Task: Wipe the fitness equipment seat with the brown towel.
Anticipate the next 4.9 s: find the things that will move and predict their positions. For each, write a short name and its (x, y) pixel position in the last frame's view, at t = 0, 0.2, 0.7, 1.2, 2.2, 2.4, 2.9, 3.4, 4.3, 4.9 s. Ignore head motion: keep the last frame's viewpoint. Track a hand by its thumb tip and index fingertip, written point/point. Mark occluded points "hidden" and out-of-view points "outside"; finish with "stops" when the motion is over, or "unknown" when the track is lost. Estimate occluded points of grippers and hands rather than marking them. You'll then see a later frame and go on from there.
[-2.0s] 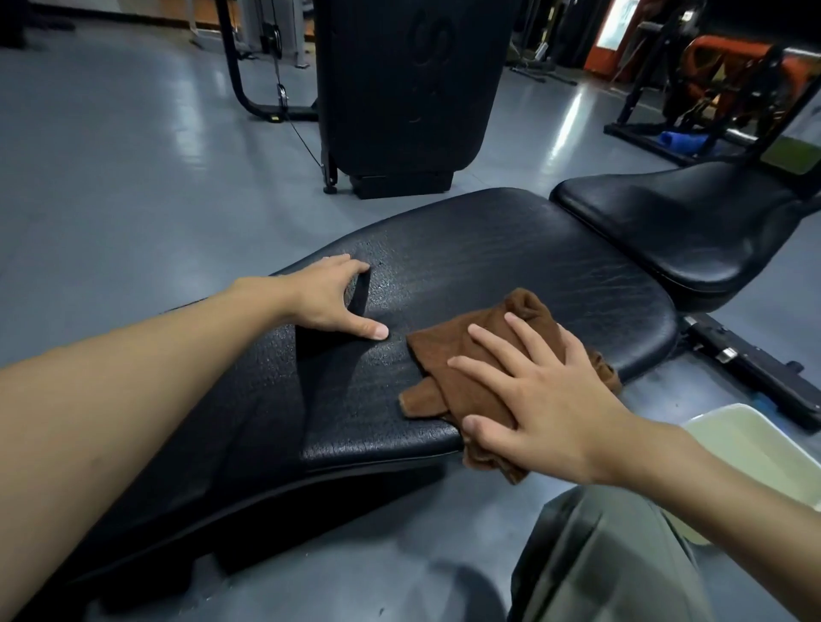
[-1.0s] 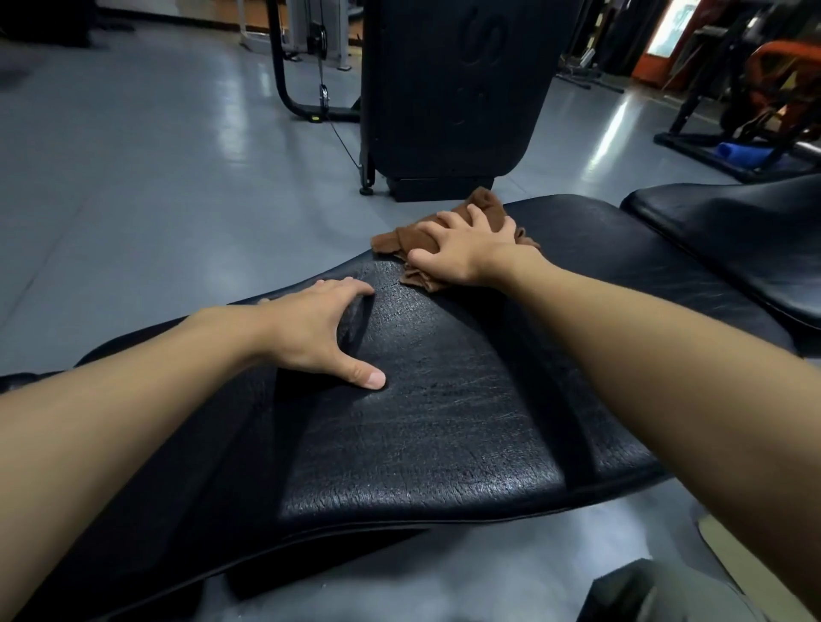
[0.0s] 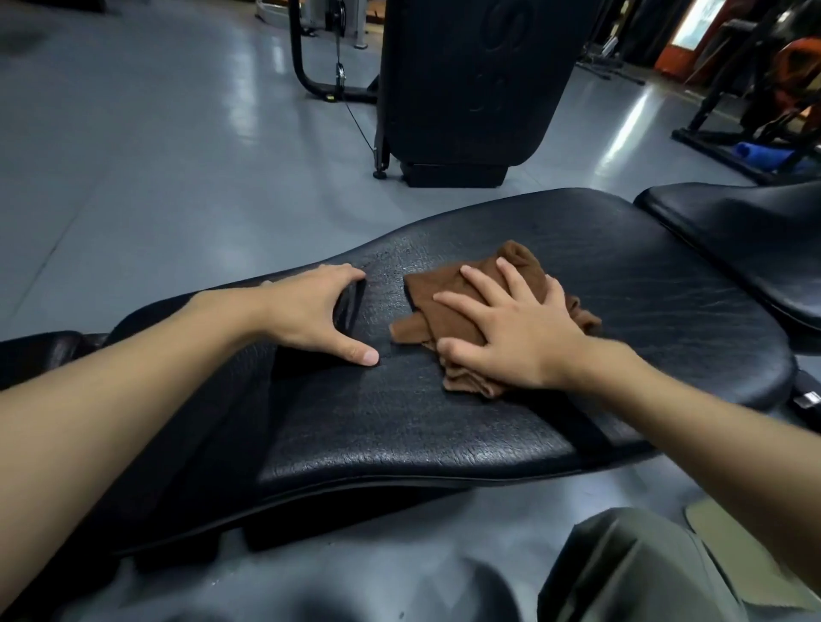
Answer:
brown towel: (482, 312) (444, 252) (437, 279) (480, 416) (390, 311) (387, 412) (352, 307) (337, 311) (302, 278) (297, 445)
left hand: (383, 364)/(367, 269) (360, 368)/(360, 272) (361, 368)/(354, 273) (315, 397)/(328, 297) (308, 391)/(306, 297) (295, 388)/(300, 299) (244, 399)/(259, 314) (238, 391)/(250, 316) (215, 394)/(217, 322) (175, 423)/(208, 328)
right hand: (435, 336)/(434, 289) (404, 272)/(409, 241) (397, 303)/(398, 265) (435, 477)/(425, 399) (346, 335)/(351, 291) (347, 457)/(347, 369) (305, 333)/(318, 294) (292, 336)/(303, 296) (250, 298)/(277, 265) (248, 498)/(255, 410)

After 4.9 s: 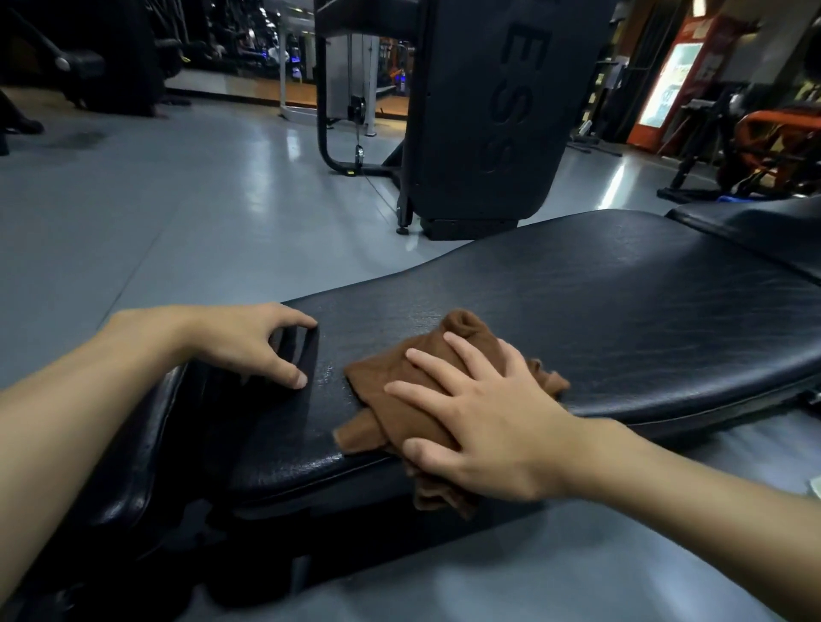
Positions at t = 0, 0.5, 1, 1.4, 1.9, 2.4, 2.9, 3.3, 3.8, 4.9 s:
brown towel: (434, 398) (382, 316) (371, 337) (359, 406) (320, 302) (310, 432) (277, 313) (255, 381) (280, 321) (591, 220)
left hand: (310, 392)/(317, 323) (275, 404)/(287, 322) (259, 412)/(263, 329) (251, 417)/(262, 330) (198, 451)/(214, 352) (197, 451)/(209, 333) (200, 429)/(197, 332) (153, 370)/(182, 327) (179, 376)/(196, 319) (596, 314)/(544, 264)
right hand: (402, 439)/(386, 374) (341, 337)/(346, 307) (325, 360)/(329, 324) (316, 442)/(311, 374) (273, 314)/(289, 294) (263, 493)/(260, 411) (225, 328)/(248, 310) (205, 411)/(211, 366) (224, 344)/(246, 318) (568, 218)/(562, 213)

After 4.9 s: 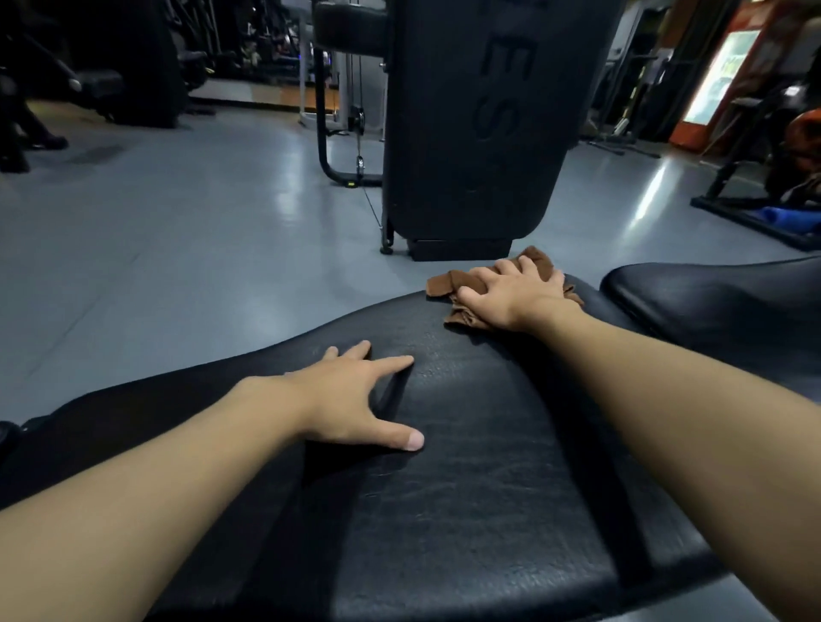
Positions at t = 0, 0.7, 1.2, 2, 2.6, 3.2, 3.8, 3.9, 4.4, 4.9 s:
brown towel: (498, 287) (509, 331) (255, 380) (64, 488) (359, 384) (584, 340) (502, 411) (451, 419) (205, 461) (15, 565)
left hand: (422, 446)/(411, 353) (324, 475)/(335, 389) (64, 561)/(111, 460) outside (251, 510)/(261, 415) (448, 470)/(442, 382) (235, 546)/(264, 453) (195, 563)/(230, 467) outside/(51, 523) outside
right hand: (462, 288)/(472, 274) (458, 341)/(476, 311) (195, 402)/(231, 361) outside/(20, 480) (307, 408)/(328, 365) (538, 341)/(557, 318) (430, 412)/(473, 371) (381, 429)/(426, 381) (123, 487)/(185, 424) outside

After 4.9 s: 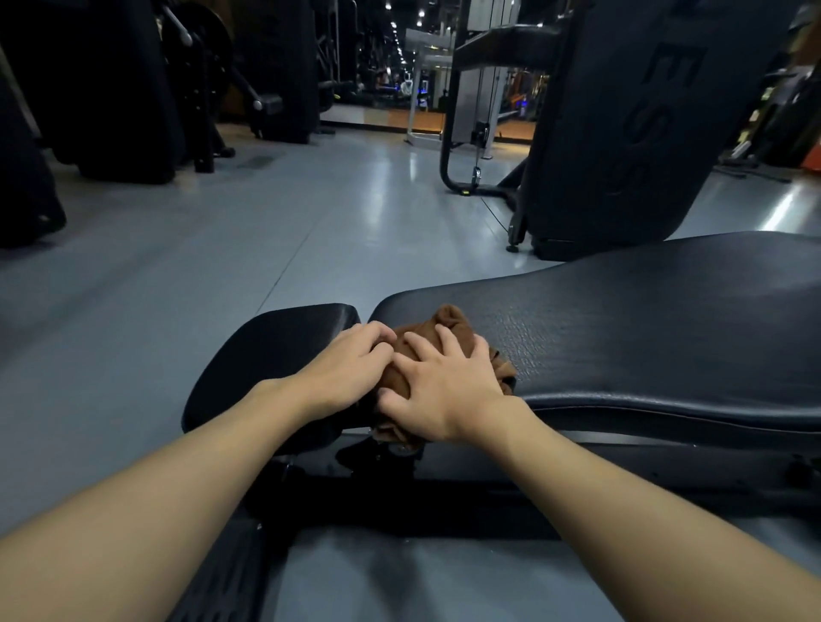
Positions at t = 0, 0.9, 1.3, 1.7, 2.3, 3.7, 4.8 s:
brown towel: (439, 365) (781, 360) outside outside outside (718, 242) (596, 261)
left hand: (383, 348)/(398, 343) (700, 321)/(684, 305) outside outside/(818, 273) outside/(754, 259) (690, 313)/(661, 265) (610, 310)/(567, 278)
right hand: (378, 387)/(381, 353) (756, 369)/(712, 330) outside outside outside (676, 236)/(682, 241) (561, 258)/(567, 266)

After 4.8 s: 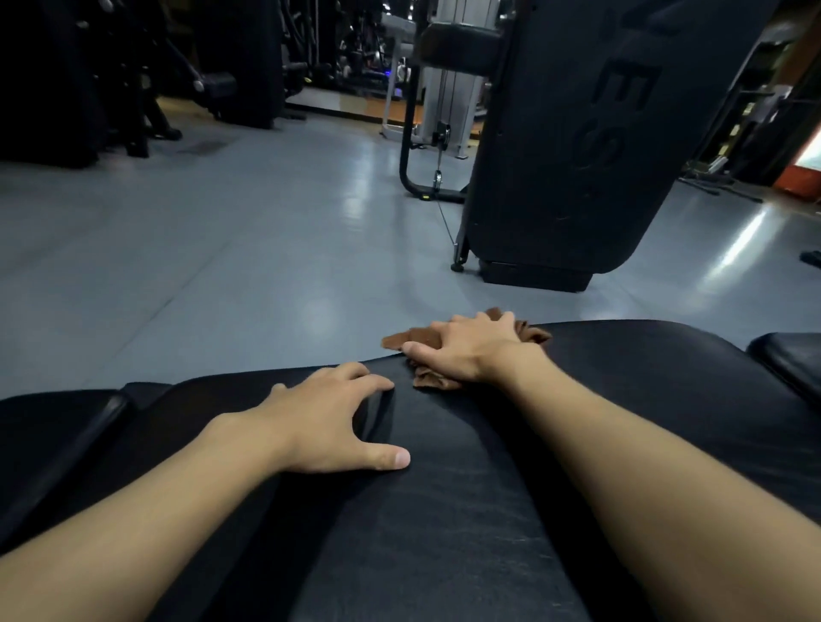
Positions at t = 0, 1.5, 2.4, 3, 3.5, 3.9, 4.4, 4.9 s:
brown towel: (457, 346) (186, 401) (192, 390) (449, 342) (634, 319) (589, 328) (437, 346) (278, 379)
left hand: (411, 458)/(397, 380) (115, 538)/(91, 454) (152, 502)/(120, 463) (437, 429)/(402, 366) (543, 434)/(491, 354) (489, 444)/(474, 368) (318, 455)/(328, 392) (140, 470)/(170, 431)
right hand: (404, 345)/(429, 345) (113, 412)/(168, 400) (134, 382)/(186, 377) (411, 328)/(430, 332) (612, 290)/(618, 304) (541, 312)/(555, 311) (386, 333)/(416, 338) (207, 365)/(250, 360)

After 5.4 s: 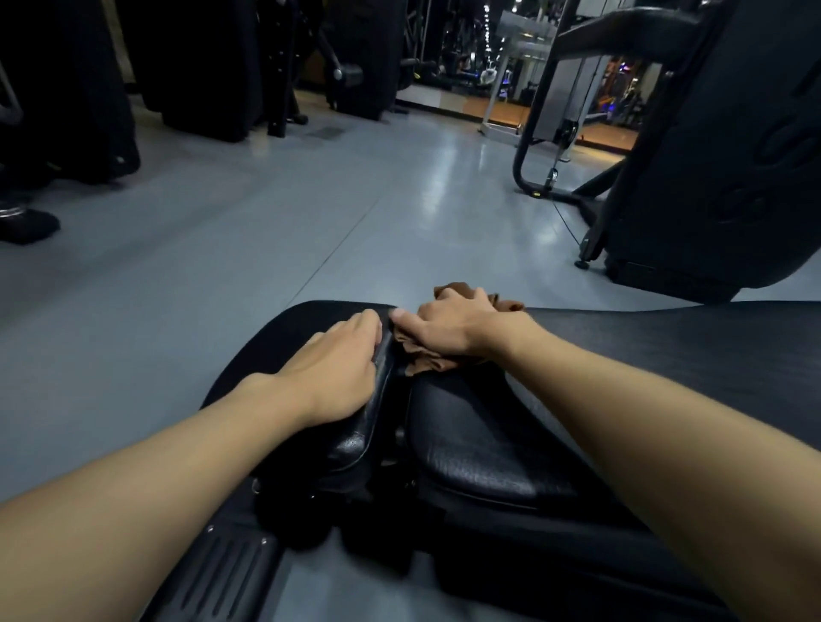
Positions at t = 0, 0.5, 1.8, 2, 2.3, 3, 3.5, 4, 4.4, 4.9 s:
brown towel: (449, 328) (442, 364) (448, 438) (474, 449) (609, 471) (653, 482) (683, 484) (579, 464) outside outside
left hand: (365, 356)/(378, 348) (337, 376)/(367, 365) (395, 341)/(418, 340) (448, 360)/(471, 351) (506, 394)/(512, 394) (554, 385)/(553, 394) (543, 398)/(555, 404) (498, 388)/(534, 382) (645, 477)/(619, 412) (753, 515)/(742, 457)
right hand: (393, 315)/(420, 336) (385, 366)/(397, 377) (377, 480)/(394, 434) (412, 505)/(432, 426) (540, 533)/(566, 449) (604, 569)/(582, 433) (640, 576)/(616, 441) (531, 547)/(525, 430) (804, 620)/(794, 485) outside

